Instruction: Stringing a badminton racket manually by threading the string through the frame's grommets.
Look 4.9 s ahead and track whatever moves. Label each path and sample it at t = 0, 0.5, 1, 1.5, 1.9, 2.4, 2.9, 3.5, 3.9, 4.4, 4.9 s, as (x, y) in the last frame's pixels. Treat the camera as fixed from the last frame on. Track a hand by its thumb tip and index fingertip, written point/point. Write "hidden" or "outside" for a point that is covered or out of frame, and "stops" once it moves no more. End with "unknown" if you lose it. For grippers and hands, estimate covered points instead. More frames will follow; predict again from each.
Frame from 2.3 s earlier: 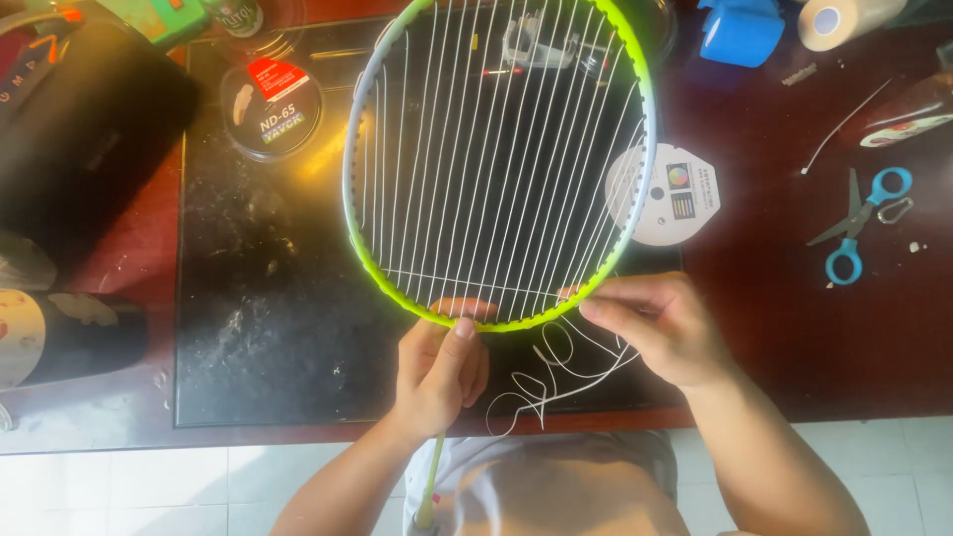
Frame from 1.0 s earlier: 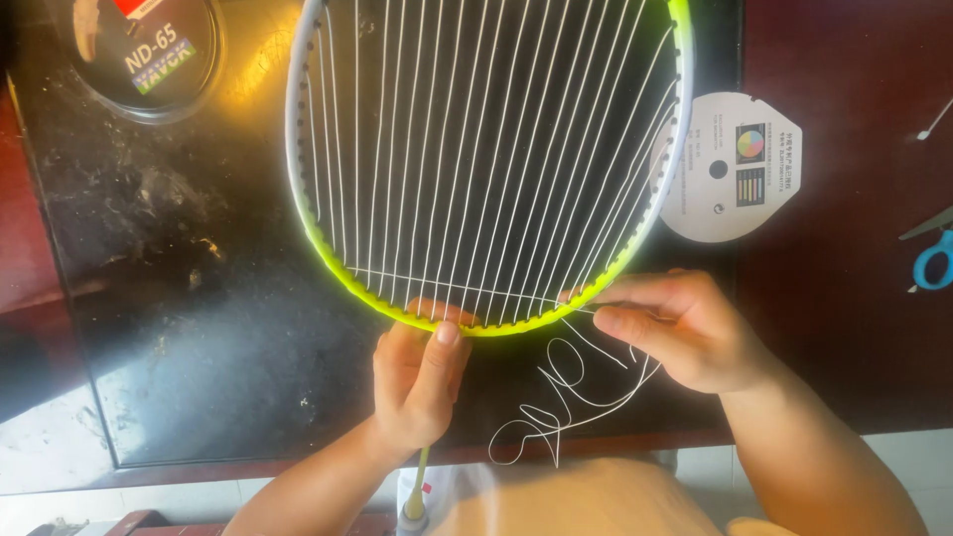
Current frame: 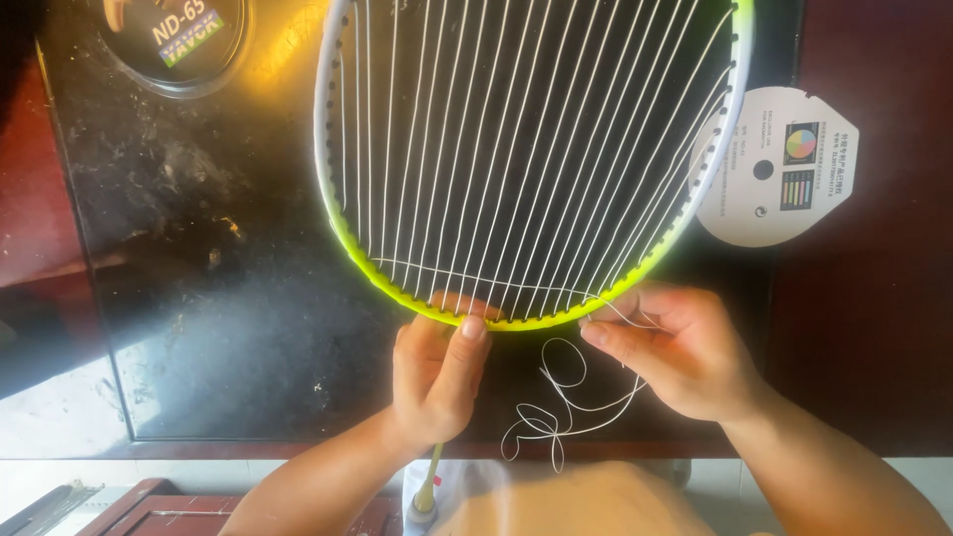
right hand: (602, 338)/(589, 322) (608, 341)/(594, 320) (609, 333)/(595, 306) (620, 324)/(611, 314) (606, 350)/(596, 337) (608, 353)/(602, 344) (602, 344)/(589, 318) (612, 344)/(610, 318) (618, 320)/(606, 305) (614, 326)/(603, 311) (612, 328)/(601, 309)

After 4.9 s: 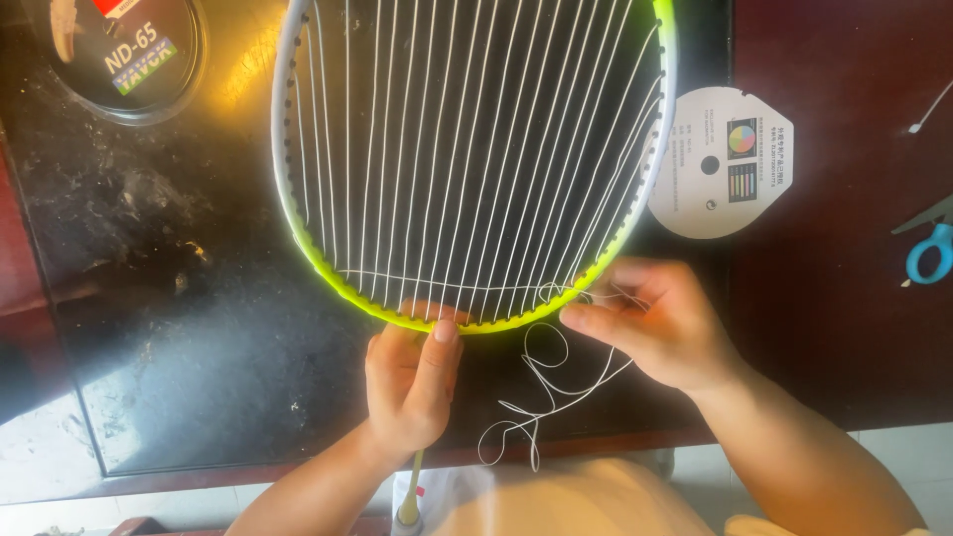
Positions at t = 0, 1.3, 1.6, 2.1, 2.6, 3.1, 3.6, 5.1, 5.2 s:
neon yellow and white badminton racket: (469, 158) (473, 157) (461, 153) (383, 130) (405, 127) (431, 131) (426, 132) (446, 132) (441, 132)
long white racket string: (548, 387) (568, 382) (593, 360) (587, 363) (581, 367) (575, 371) (577, 359) (576, 369) (571, 389)
left hand: (443, 325)/(461, 324) (442, 323)/(458, 320) (448, 317)/(460, 311) (410, 293)/(420, 286) (409, 288)/(426, 285) (416, 297)/(437, 292) (410, 301)/(433, 298) (423, 303)/(443, 299) (421, 301)/(442, 299)
right hand: (580, 320)/(568, 302) (603, 352)/(610, 346) (663, 349)/(660, 277) unknown

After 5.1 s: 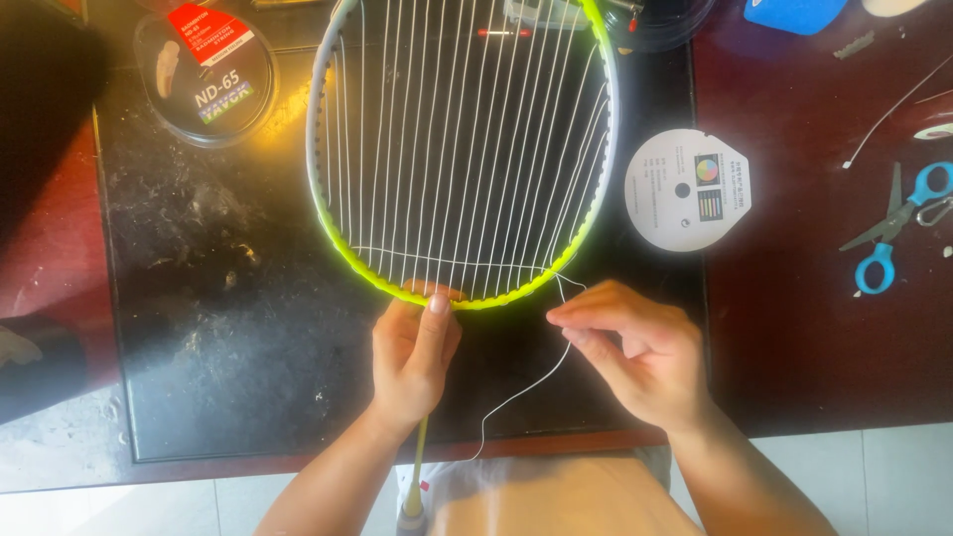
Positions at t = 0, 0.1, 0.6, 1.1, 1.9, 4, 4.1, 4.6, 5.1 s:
neon yellow and white badminton racket: (460, 164) (457, 164) (453, 162) (453, 162) (447, 158) (469, 197) stops
long white racket string: (567, 345) (564, 365) (561, 358) (562, 361) (564, 349) (646, 426) (626, 420) (510, 366) (611, 387)
left hand: (438, 301)/(455, 301) (437, 299)/(453, 301) (435, 299)/(452, 297) (437, 298)/(454, 295) (434, 295)/(451, 292) (610, 421)/(656, 390) (677, 468)/(730, 457) (329, 402)/(329, 403) (503, 525)/(511, 399)
right hand: (573, 336)/(569, 322) (558, 341)/(560, 332) (569, 338)/(564, 325) (556, 333)/(562, 320) (558, 319)/(597, 291) (720, 405)/(714, 389) (674, 407)/(674, 391) (882, 393)/(872, 386) (738, 443)/(725, 424)

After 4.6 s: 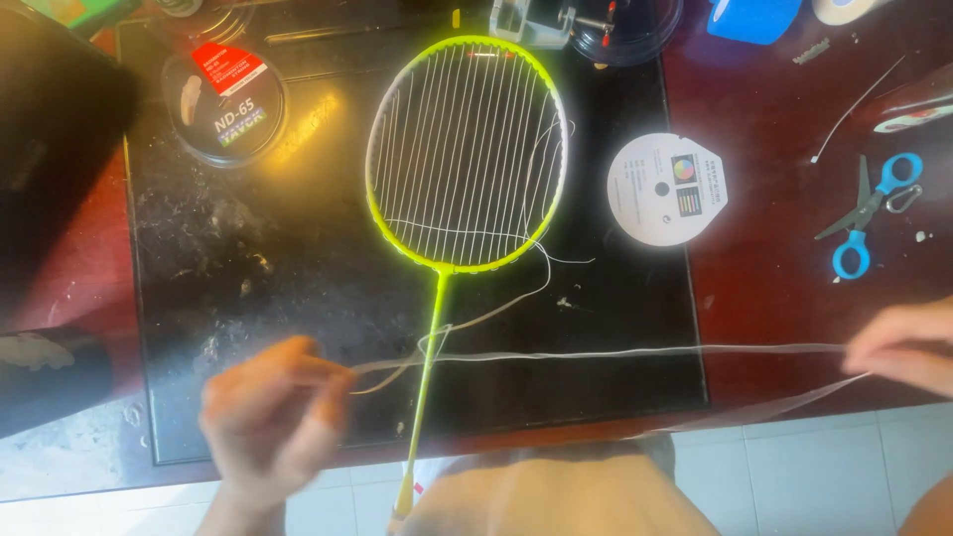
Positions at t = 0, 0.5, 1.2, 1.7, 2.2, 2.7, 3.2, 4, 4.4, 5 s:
long white racket string: (506, 354) (602, 367) (410, 332) (405, 311) (401, 333) (396, 354) (432, 331) (370, 404) (333, 392) (367, 395)
left hand: (338, 379)/(338, 380) (499, 464)/(497, 346) (165, 430)/(167, 400) (399, 415)/(396, 413) (233, 434)/(204, 381) (290, 388)/(287, 391) (343, 416)/(336, 356) (57, 489)/(49, 466) (567, 400)/(564, 331) (111, 478)/(89, 492)
right hand: (865, 363)/(855, 358) (723, 406)/(710, 390) unknown

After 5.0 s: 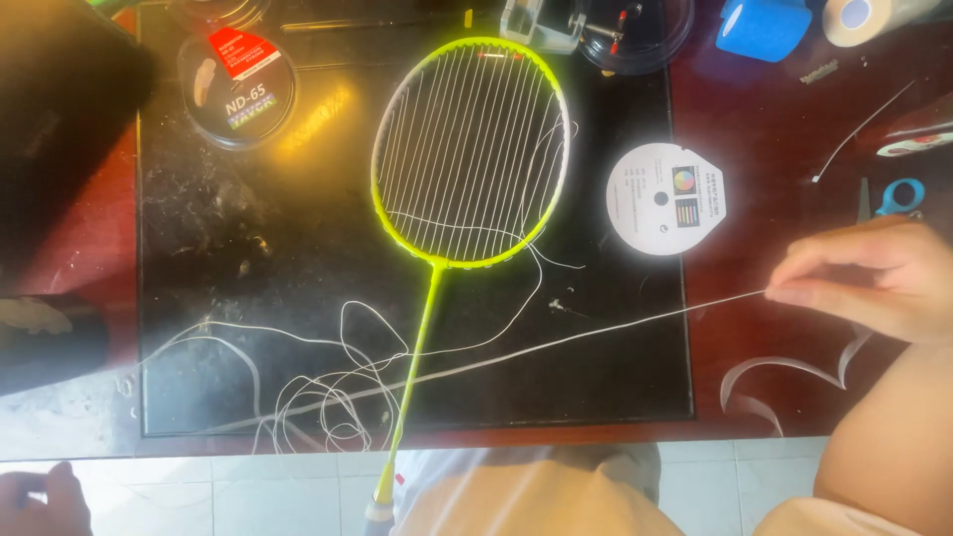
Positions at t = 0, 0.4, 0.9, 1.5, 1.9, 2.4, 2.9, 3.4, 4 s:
long white racket string: (372, 387) (345, 373) (458, 334) (501, 380) (548, 378) (469, 368) (531, 297) (488, 356) (496, 348)
left hand: (120, 440)/(98, 450) (529, 461)/(520, 338) (251, 363)/(253, 352) (285, 450)/(283, 382) (520, 387)/(529, 378) (355, 402)/(353, 385) (557, 382)/(570, 326) (508, 275)/(505, 262) (529, 261)/(529, 246)
right hand: (790, 290)/(775, 285) (569, 392)/(575, 378) (719, 339)/(729, 332) (670, 348)/(659, 338) (601, 373)/(595, 364) (629, 358)/(613, 349) (568, 367)/(580, 360) (572, 294)/(574, 269) (555, 278)/(548, 270)

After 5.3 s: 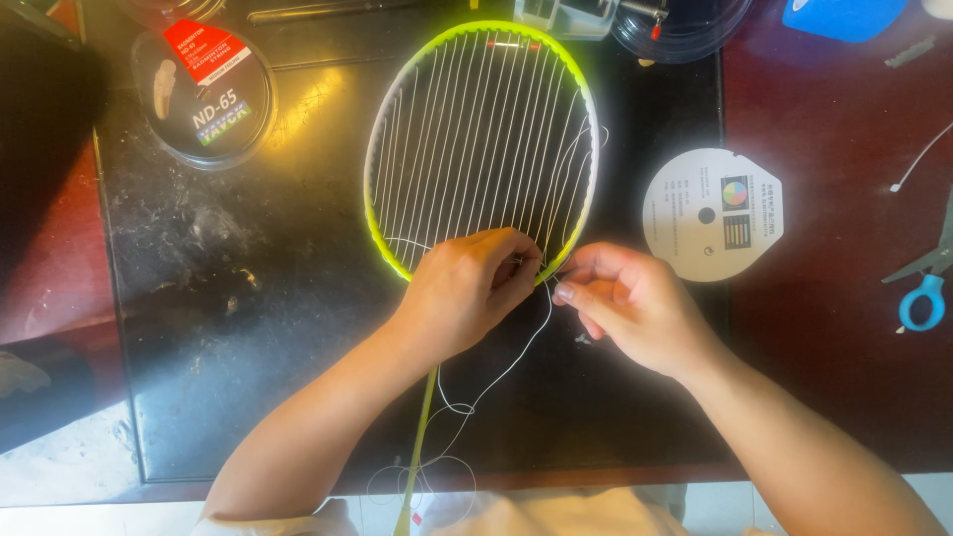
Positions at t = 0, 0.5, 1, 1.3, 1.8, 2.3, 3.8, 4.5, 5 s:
neon yellow and white badminton racket: (476, 180) (475, 180) (474, 181) (476, 180) (476, 179) (477, 179) (485, 190) (488, 200) (486, 202)
left hand: (533, 274)/(528, 260) (533, 274)/(528, 260) (531, 273)/(526, 262) (531, 280)/(529, 260) (534, 278)/(533, 258) (534, 275)/(530, 262) (533, 287)/(531, 279) (536, 298)/(534, 277) (530, 294)/(529, 281)
right hand: (564, 295)/(555, 281) (563, 296)/(554, 282) (564, 297)/(553, 283) (563, 295)/(554, 283) (563, 297)/(552, 283) (563, 298)/(553, 286) (569, 281)/(561, 297) (565, 311)/(564, 308) (579, 320)/(585, 303)

